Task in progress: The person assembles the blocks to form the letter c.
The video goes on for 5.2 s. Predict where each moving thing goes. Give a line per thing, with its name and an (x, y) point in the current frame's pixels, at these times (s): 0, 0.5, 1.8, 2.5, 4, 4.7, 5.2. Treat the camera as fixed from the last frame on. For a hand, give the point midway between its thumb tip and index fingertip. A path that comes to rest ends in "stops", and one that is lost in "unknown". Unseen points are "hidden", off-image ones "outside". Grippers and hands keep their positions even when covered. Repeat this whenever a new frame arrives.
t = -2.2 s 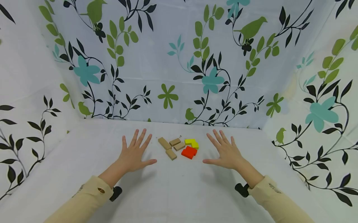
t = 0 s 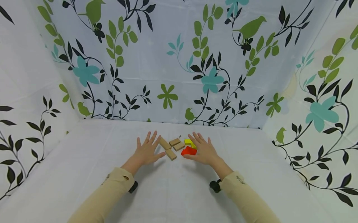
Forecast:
plain wooden block: (164, 143) (164, 143) (168, 145) (165, 145) (160, 160) (160, 168) (160, 170)
plain wooden block: (171, 154) (171, 154) (171, 154) (170, 154) (178, 162) (179, 169) (178, 175)
left hand: (160, 144) (163, 143) (164, 141) (162, 143) (160, 158) (160, 167) (159, 170)
right hand: (183, 145) (178, 144) (170, 147) (166, 153) (175, 163) (176, 169) (177, 174)

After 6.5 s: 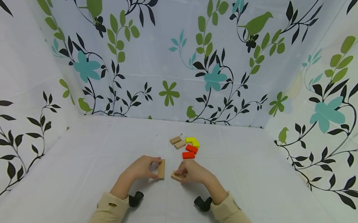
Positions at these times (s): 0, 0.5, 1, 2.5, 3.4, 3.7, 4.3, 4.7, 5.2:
plain wooden block: (178, 177) (175, 181) (170, 187) (166, 187) stops
plain wooden block: (176, 140) (176, 140) (176, 140) (176, 140) (176, 140) (175, 141) (173, 142) (170, 147) (167, 151)
right hand: (174, 178) (171, 181) (166, 188) (163, 187) (172, 143) (172, 142) (170, 143) (169, 146) (165, 151)

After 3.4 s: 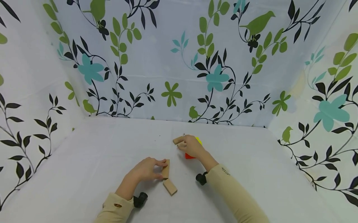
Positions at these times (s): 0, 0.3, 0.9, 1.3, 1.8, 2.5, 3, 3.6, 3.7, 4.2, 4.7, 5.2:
plain wooden block: (178, 140) (178, 141) (176, 142) (173, 147) (169, 151) (168, 155) stops
right hand: (175, 143) (175, 142) (173, 143) (171, 146) (168, 151) (166, 156) (166, 156) (166, 157) (166, 157) (167, 156) (171, 167) (169, 190)

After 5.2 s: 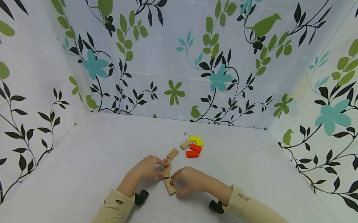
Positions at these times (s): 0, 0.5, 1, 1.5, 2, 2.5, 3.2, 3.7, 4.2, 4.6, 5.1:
left hand: (164, 170) (164, 170) (164, 170) (165, 164) (167, 154) (171, 151) (170, 151) (171, 152) (170, 152) (170, 151) (171, 168)
right hand: (170, 188) (170, 187) (170, 186) (177, 172) (186, 148) (184, 145) (183, 149) (183, 149) (183, 150) (183, 149) (188, 158)

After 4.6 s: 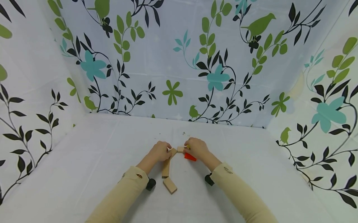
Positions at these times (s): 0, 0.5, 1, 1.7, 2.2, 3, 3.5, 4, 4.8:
red block: (190, 157) (190, 155) (191, 160) (190, 176) (188, 187) (185, 193) stops
left hand: (169, 151) (169, 167) (166, 191) (165, 195) (165, 196) (166, 196) (166, 195) (168, 179) (178, 193)
right hand: (181, 149) (186, 157) (189, 162) (188, 179) (186, 190) (183, 196) (183, 195) (186, 182) (190, 150)

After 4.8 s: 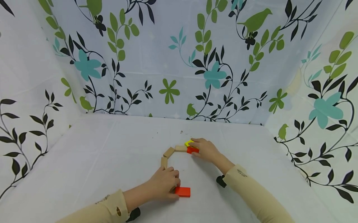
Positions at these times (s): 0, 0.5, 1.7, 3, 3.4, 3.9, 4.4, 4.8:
red block: (192, 150) (192, 150) (200, 165) (205, 174) stops
yellow block: (189, 143) (189, 143) (198, 156) (202, 163) (201, 161) (196, 155) (194, 155) (193, 154)
left hand: (175, 193) (174, 192) (169, 147) (171, 147) (176, 146) (179, 147) stops
right hand: (187, 149) (185, 149) (193, 164) (200, 166) (197, 162) (193, 156) (190, 153) (189, 153)

